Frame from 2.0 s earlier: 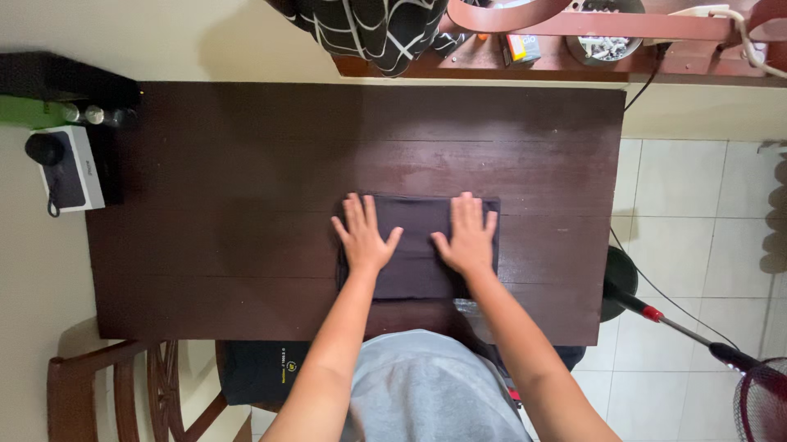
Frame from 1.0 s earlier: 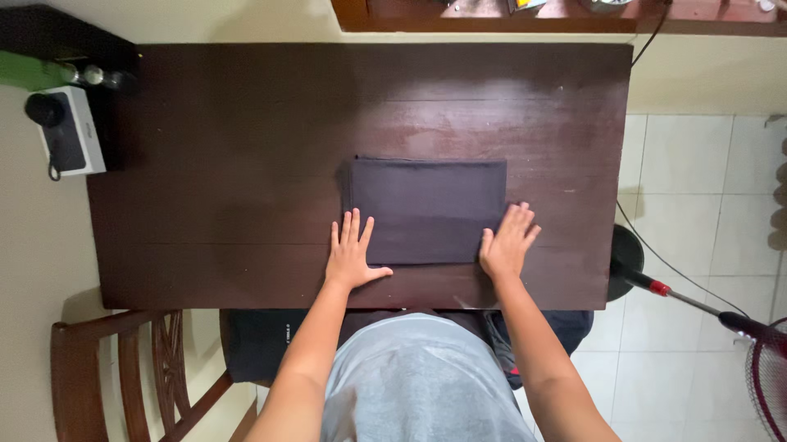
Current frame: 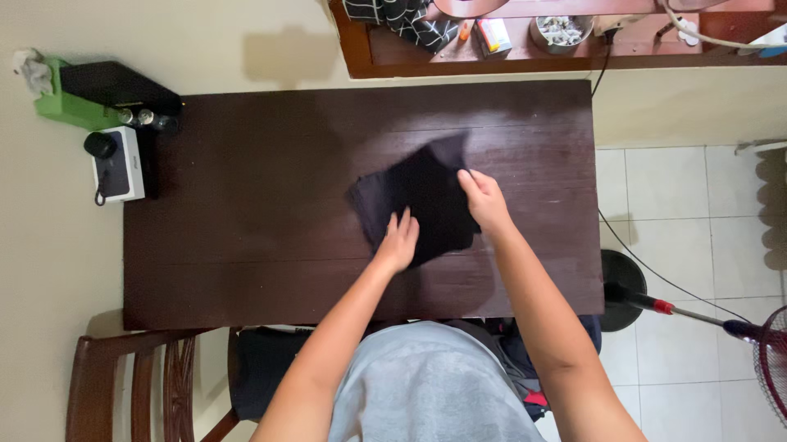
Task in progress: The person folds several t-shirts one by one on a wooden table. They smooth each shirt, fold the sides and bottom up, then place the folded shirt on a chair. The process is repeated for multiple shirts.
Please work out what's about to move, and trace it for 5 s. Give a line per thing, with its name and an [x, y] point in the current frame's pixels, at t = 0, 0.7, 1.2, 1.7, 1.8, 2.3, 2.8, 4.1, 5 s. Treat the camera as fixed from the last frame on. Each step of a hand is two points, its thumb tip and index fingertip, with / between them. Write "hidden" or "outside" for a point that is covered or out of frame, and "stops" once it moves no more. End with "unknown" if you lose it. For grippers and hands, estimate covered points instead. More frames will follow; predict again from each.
black t-shirt with pink print: [418, 203] [429, 210] [424, 221] stops
left hand: [417, 219]/[404, 204] [389, 262]/[383, 267] [391, 226]/[382, 234] [378, 169]/[376, 177] [375, 165]/[377, 173] [387, 171]/[367, 157] [408, 193]/[383, 165] [402, 254]/[370, 220] [385, 225]/[350, 204]
right hand: [458, 170]/[454, 185] [430, 284]/[414, 270] [448, 240]/[459, 210] [461, 165]/[472, 159] [461, 163]/[470, 161] [456, 170]/[468, 148] [442, 188]/[457, 158] [454, 251]/[475, 219] [465, 222]/[492, 200]

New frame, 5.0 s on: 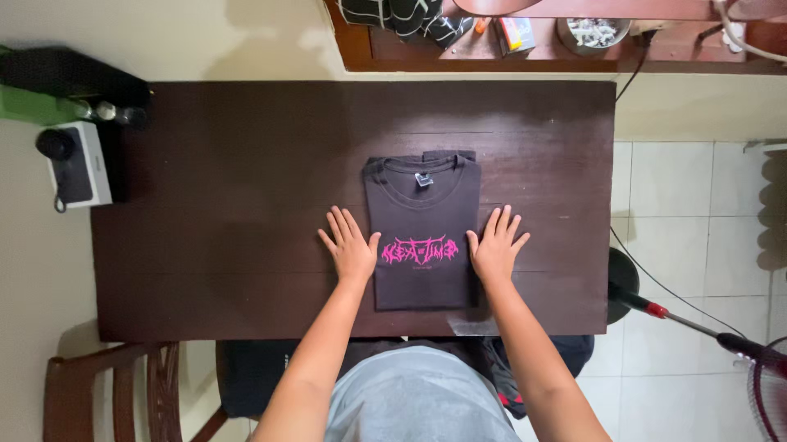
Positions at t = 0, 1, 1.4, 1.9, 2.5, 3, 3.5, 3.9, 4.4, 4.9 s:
black t-shirt with pink print: [423, 231] [425, 230] [400, 255] [325, 348] [304, 419] [275, 376] [289, 362] [279, 368] stops
left hand: [381, 236]/[344, 212] [389, 243]/[384, 248] [368, 280]/[372, 271] [321, 377]/[315, 361] [292, 441]/[292, 429] [275, 408]/[269, 403] [322, 397]/[304, 411] [332, 379]/[300, 388] [321, 393]/[295, 387] [375, 342]/[367, 317]
right hand: [467, 234]/[497, 212] [467, 240]/[461, 240] [427, 257]/[421, 247] [327, 345]/[316, 334] [280, 425]/[282, 398] [275, 364]/[263, 349] [319, 336]/[296, 316] [328, 362]/[303, 351] [327, 376]/[303, 364] [389, 350]/[377, 322]

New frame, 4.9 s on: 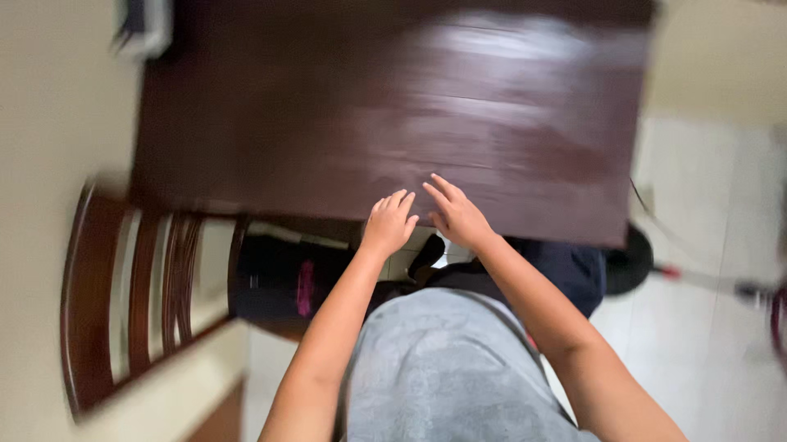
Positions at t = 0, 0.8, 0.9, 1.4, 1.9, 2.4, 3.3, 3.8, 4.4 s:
navy t-shirt with grey sleeves: [559, 273] [559, 273] [559, 273] [559, 273] [558, 293] [559, 293] [576, 297] [610, 314] [530, 294]
left hand: [416, 217]/[412, 192] [552, 286]/[575, 281] [553, 291]/[575, 287] [546, 287]/[552, 276] [527, 255]/[523, 241] [524, 250]/[516, 245] [578, 295]/[575, 286] [608, 324]/[621, 323] [535, 314]/[558, 311]
right hand: [433, 217]/[427, 184] [583, 318]/[613, 312] [585, 331]/[613, 328] [573, 332]/[585, 325] [546, 295]/[549, 289] [550, 296]/[553, 291] [565, 306]/[597, 298] [594, 334]/[610, 319] [537, 320]/[533, 299]

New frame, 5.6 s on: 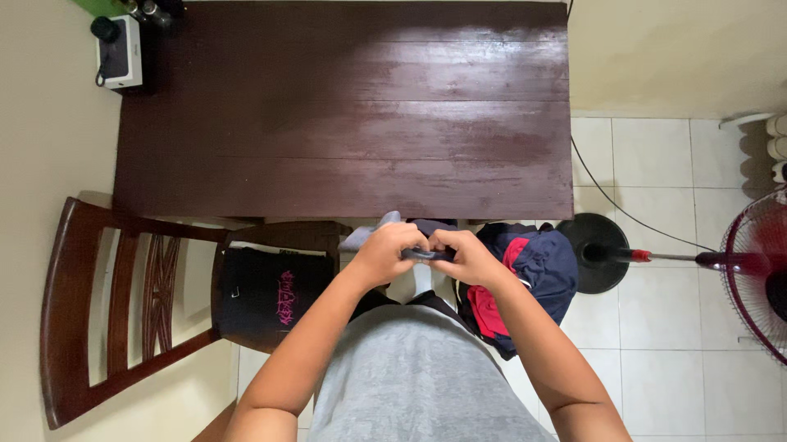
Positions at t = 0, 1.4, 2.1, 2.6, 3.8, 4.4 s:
navy t-shirt with grey sleeves: [418, 246] [379, 184] [373, 186] [389, 201] [409, 189] [415, 162]
left hand: [416, 260]/[421, 247] [318, 161]/[362, 164] [342, 148]/[357, 147] [294, 152]/[312, 147] [284, 157]/[290, 161] [289, 99]/[283, 103]
right hand: [431, 265]/[435, 253] [403, 160]/[389, 150] [405, 210]/[405, 205] [471, 192]/[479, 196] [539, 152]/[541, 147] [538, 100]/[539, 98]

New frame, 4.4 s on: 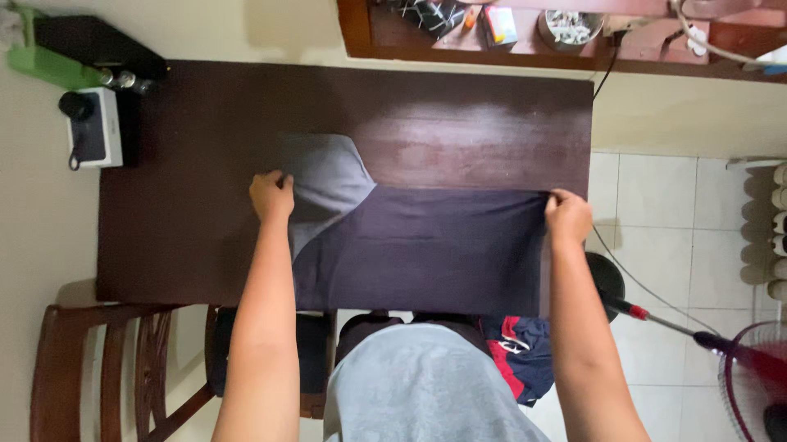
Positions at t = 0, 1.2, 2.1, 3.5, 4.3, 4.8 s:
left hand: [287, 177]/[280, 180] [314, 262]/[286, 239] [303, 300]/[288, 298] [336, 243]/[303, 219] [425, 269]/[408, 233] [448, 239]/[437, 201]
right hand: [556, 193]/[557, 190] [478, 258]/[504, 233] [336, 303]/[330, 261] [387, 289]/[395, 255] [511, 287]/[539, 260] [488, 252]/[494, 220]

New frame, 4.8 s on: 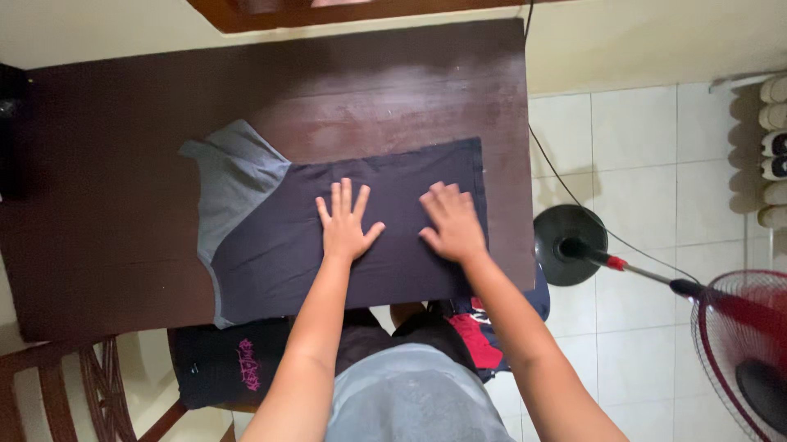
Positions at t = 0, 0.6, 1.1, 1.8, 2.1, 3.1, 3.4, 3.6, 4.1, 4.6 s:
left hand: [381, 227]/[363, 188] [391, 203]/[376, 170] [271, 204]/[240, 177] [253, 230]/[234, 203] [221, 208]/[202, 184] [305, 251]/[285, 218] [267, 228]/[237, 201] [252, 197]/[210, 180] [329, 204]/[300, 175] [220, 149]/[200, 159]
right hand: [426, 235]/[429, 199] [419, 193]/[433, 155] [428, 184]/[444, 148] [285, 215]/[304, 168] [285, 216]/[303, 167] [321, 261]/[323, 224] [419, 217]/[431, 184] [445, 192]/[468, 161] [390, 193]/[399, 158] [452, 158]/[460, 137]

